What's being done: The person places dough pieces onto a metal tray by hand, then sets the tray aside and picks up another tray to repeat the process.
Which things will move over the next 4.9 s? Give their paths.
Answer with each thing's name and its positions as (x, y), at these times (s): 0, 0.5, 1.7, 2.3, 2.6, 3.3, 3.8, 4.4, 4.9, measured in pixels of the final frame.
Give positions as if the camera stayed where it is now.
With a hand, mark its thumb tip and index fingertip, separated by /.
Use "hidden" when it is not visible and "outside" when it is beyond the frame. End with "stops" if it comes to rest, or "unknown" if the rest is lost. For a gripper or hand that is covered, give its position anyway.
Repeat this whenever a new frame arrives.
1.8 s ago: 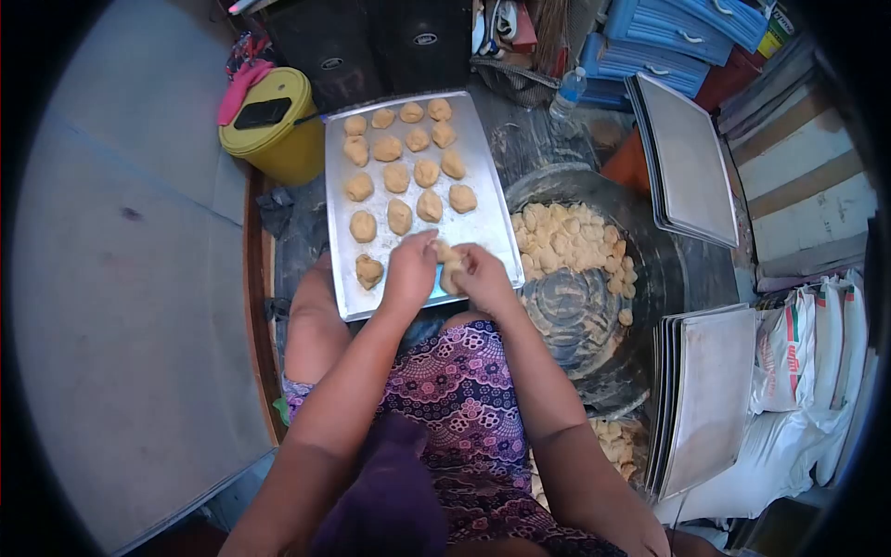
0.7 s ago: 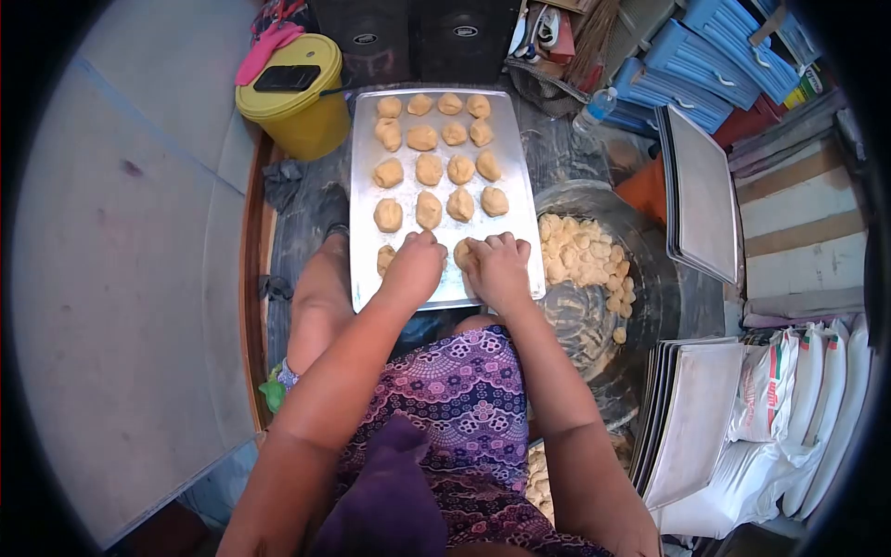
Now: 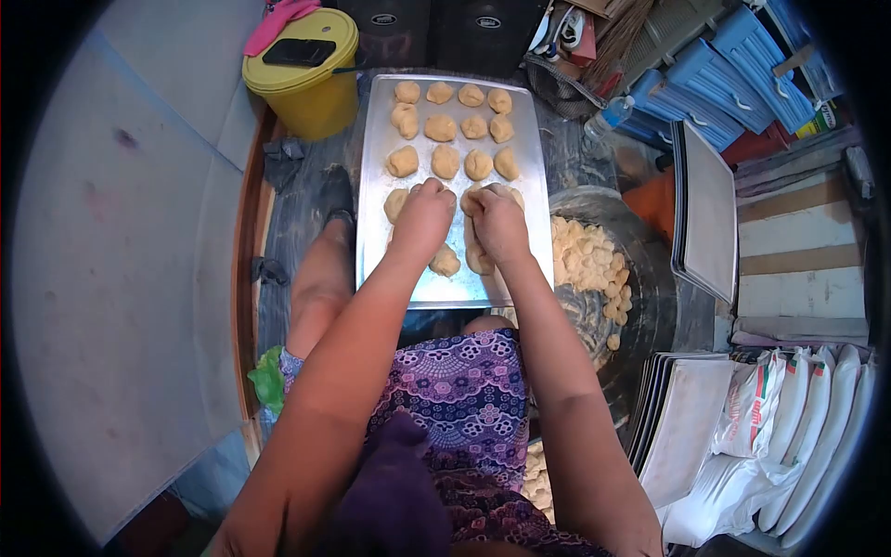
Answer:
left hand: (450, 210)/(449, 201) (437, 190)/(438, 180) (399, 194)/(395, 183) (410, 169)/(410, 156) (412, 165)/(408, 151) (454, 198)/(446, 168) unknown
right hand: (475, 207)/(472, 201) (460, 145)/(457, 135) (505, 131)/(503, 125) (480, 169)/(472, 159) (491, 169)/(480, 161) (482, 228)/(499, 194) (486, 230)/(505, 195) (659, 251)/(676, 254) (680, 259)/(678, 260)

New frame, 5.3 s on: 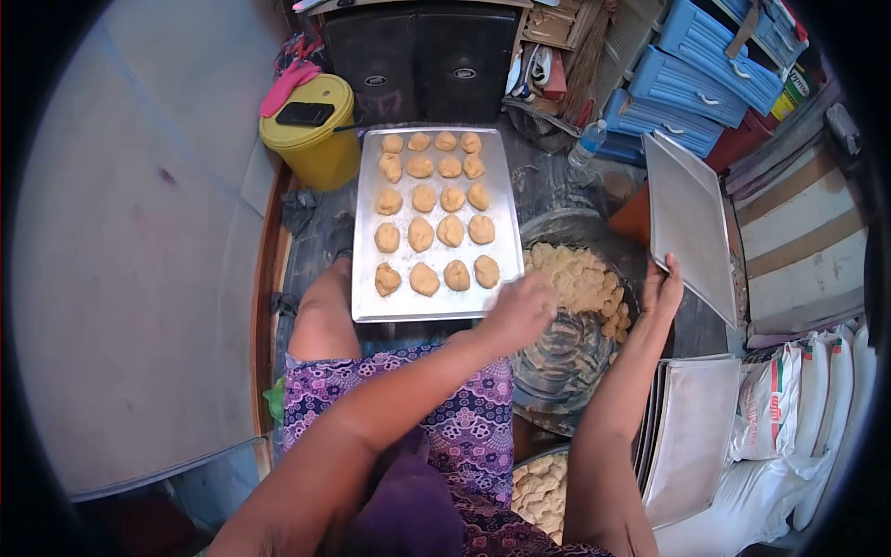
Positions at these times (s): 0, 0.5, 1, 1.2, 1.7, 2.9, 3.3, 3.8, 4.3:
empty metal baking tray: (691, 223) (462, 195) (436, 220) (439, 218) (438, 216) (434, 228) stops
left hand: (547, 314)/(554, 291) (390, 196)/(398, 189) (360, 226)/(357, 219) (361, 227)/(358, 220) (355, 232)/(357, 224) (566, 260)/(556, 229) (536, 350)/(533, 349) (542, 357)/(537, 357) (545, 351)/(540, 351)
right hand: (670, 254)/(675, 246) (564, 309)/(517, 274) (519, 271)/(532, 254) (520, 273)/(533, 256) (520, 272)/(532, 256) (597, 275)/(608, 269) (559, 313)/(569, 306) (539, 281)/(543, 276) (558, 305)/(561, 304)

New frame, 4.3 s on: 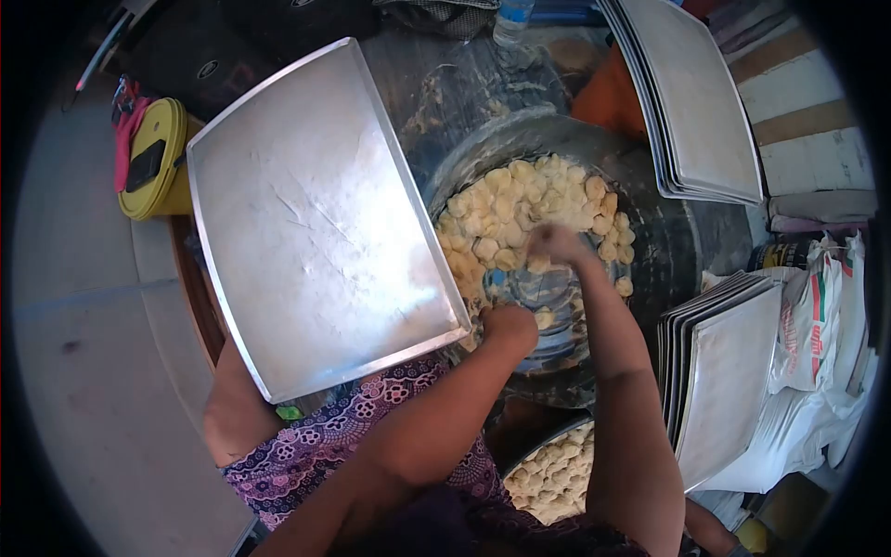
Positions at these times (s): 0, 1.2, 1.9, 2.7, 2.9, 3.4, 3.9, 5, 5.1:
left hand: (521, 329)/(516, 326) (520, 332)/(514, 325) (520, 326)/(515, 314) (518, 343)/(512, 339) (519, 340)/(512, 329) (525, 337)/(519, 326) (544, 285)/(520, 262) (484, 307)/(459, 288) (492, 316)/(471, 298)
right hand: (529, 250)/(534, 240) (503, 212)/(523, 187) (490, 302)/(491, 277) (537, 233)/(546, 216) (485, 232)/(492, 207) (457, 232)/(457, 203) (551, 266)/(541, 260) (504, 281)/(506, 269) (509, 278)/(515, 258)

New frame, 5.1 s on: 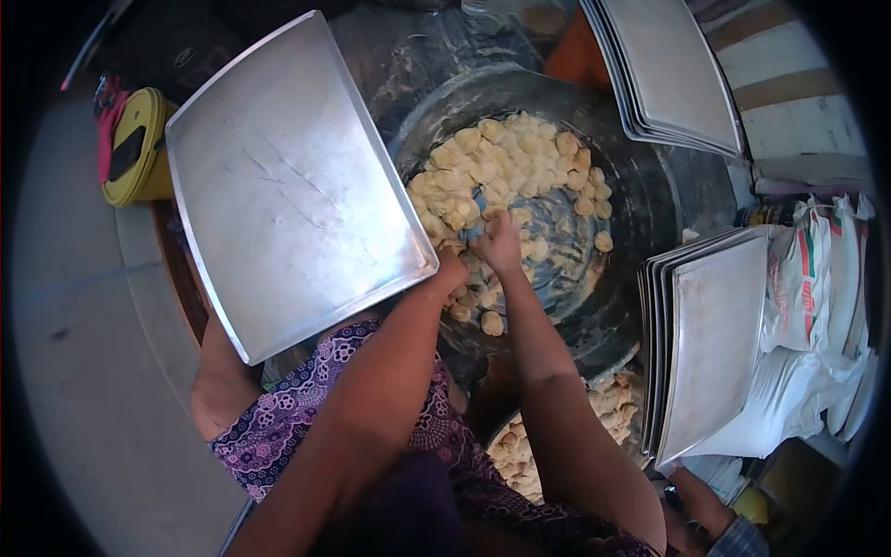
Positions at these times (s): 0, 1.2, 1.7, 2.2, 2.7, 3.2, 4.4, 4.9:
left hand: (467, 271)/(446, 256) (476, 216)/(455, 219) (499, 254)/(474, 236) (499, 260)/(478, 250) (471, 260)/(457, 254) (464, 258)/(447, 248) (506, 249)/(498, 247) (464, 229)/(444, 229)
right hand: (483, 234)/(488, 213) (516, 218)/(515, 219) (515, 180)/(545, 166) (519, 178)/(539, 176) (517, 240)/(543, 235) (502, 249)/(521, 231) (551, 228)/(547, 223) (456, 254)/(457, 241)

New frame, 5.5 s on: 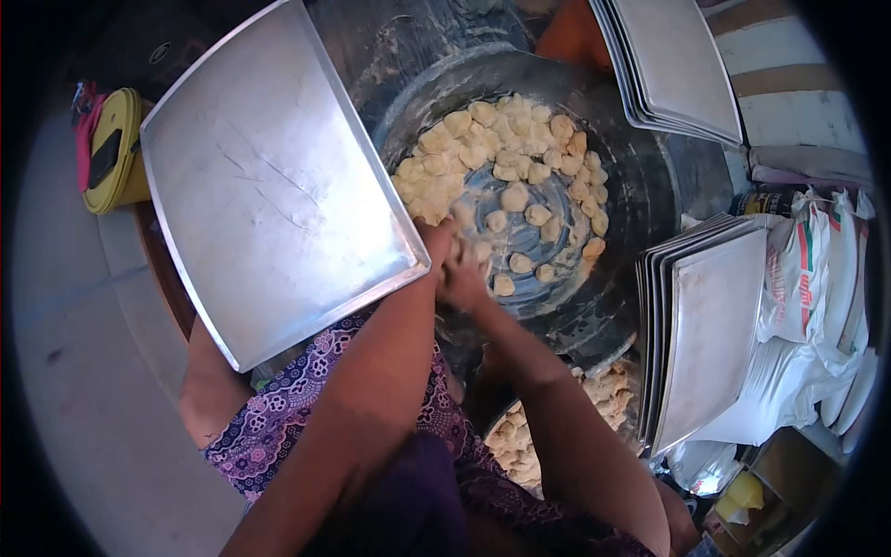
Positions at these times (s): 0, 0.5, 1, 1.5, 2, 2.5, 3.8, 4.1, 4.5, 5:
handful of dough pieces: hidden hidden hidden hidden hidden hidden (476, 276) (475, 269) (574, 265) (235, 174)
left hand: (450, 216)/(423, 226) (438, 208)/(406, 215) (456, 213)/(433, 221) (445, 220)/(422, 227) (445, 222)/(424, 228) unknown
right hand: (441, 281)/(448, 245) (424, 280)/(439, 252) (463, 291)/(486, 266) (465, 241)/(487, 206) (484, 277)/(493, 292) (442, 227)/(464, 204) (448, 298)/(482, 266) (461, 287)/(476, 264) (548, 275)/(570, 253) (229, 261)/(221, 168)

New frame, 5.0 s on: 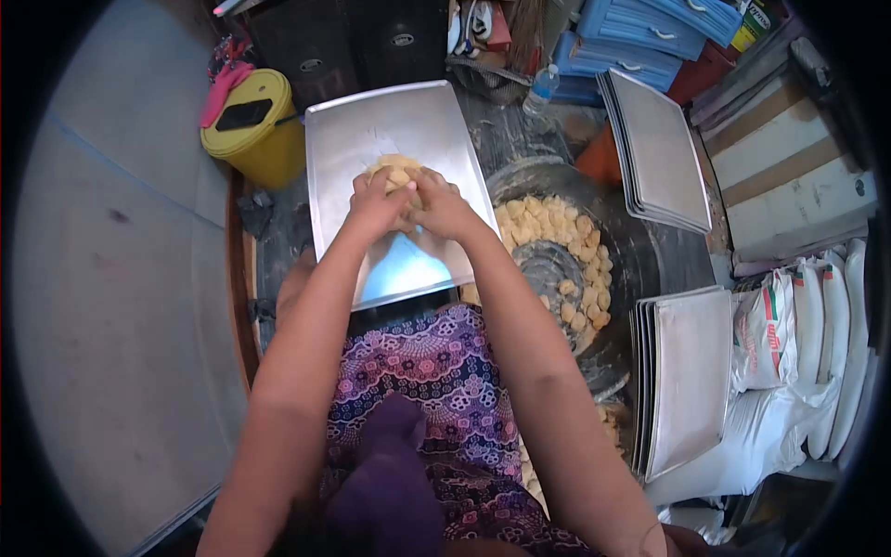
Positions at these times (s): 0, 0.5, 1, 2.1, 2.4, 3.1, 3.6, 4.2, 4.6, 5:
handful of dough pieces: (397, 177) (386, 206) stops
handful of dough pieces: hidden hidden hidden hidden hidden (527, 315) (538, 341) (556, 302) (367, 182) (367, 169)
left hand: (414, 190)/(390, 168) (519, 307)/(526, 276) (489, 322)/(495, 303) (501, 318)/(503, 306) (500, 317)/(501, 304) (504, 321)/(505, 307) (505, 321)/(505, 309) (484, 300)/(487, 285) (334, 156)/(351, 166) (337, 174)/(335, 163)
right hand: (409, 212)/(422, 162) (524, 311)/(533, 308) (492, 341)/(496, 327) (489, 304)/(492, 288) (526, 302)/(539, 285) (509, 327)/(529, 312) (527, 350)/(544, 335) (547, 327)/(553, 310) (378, 214)/(375, 172) (381, 152)/(383, 132)

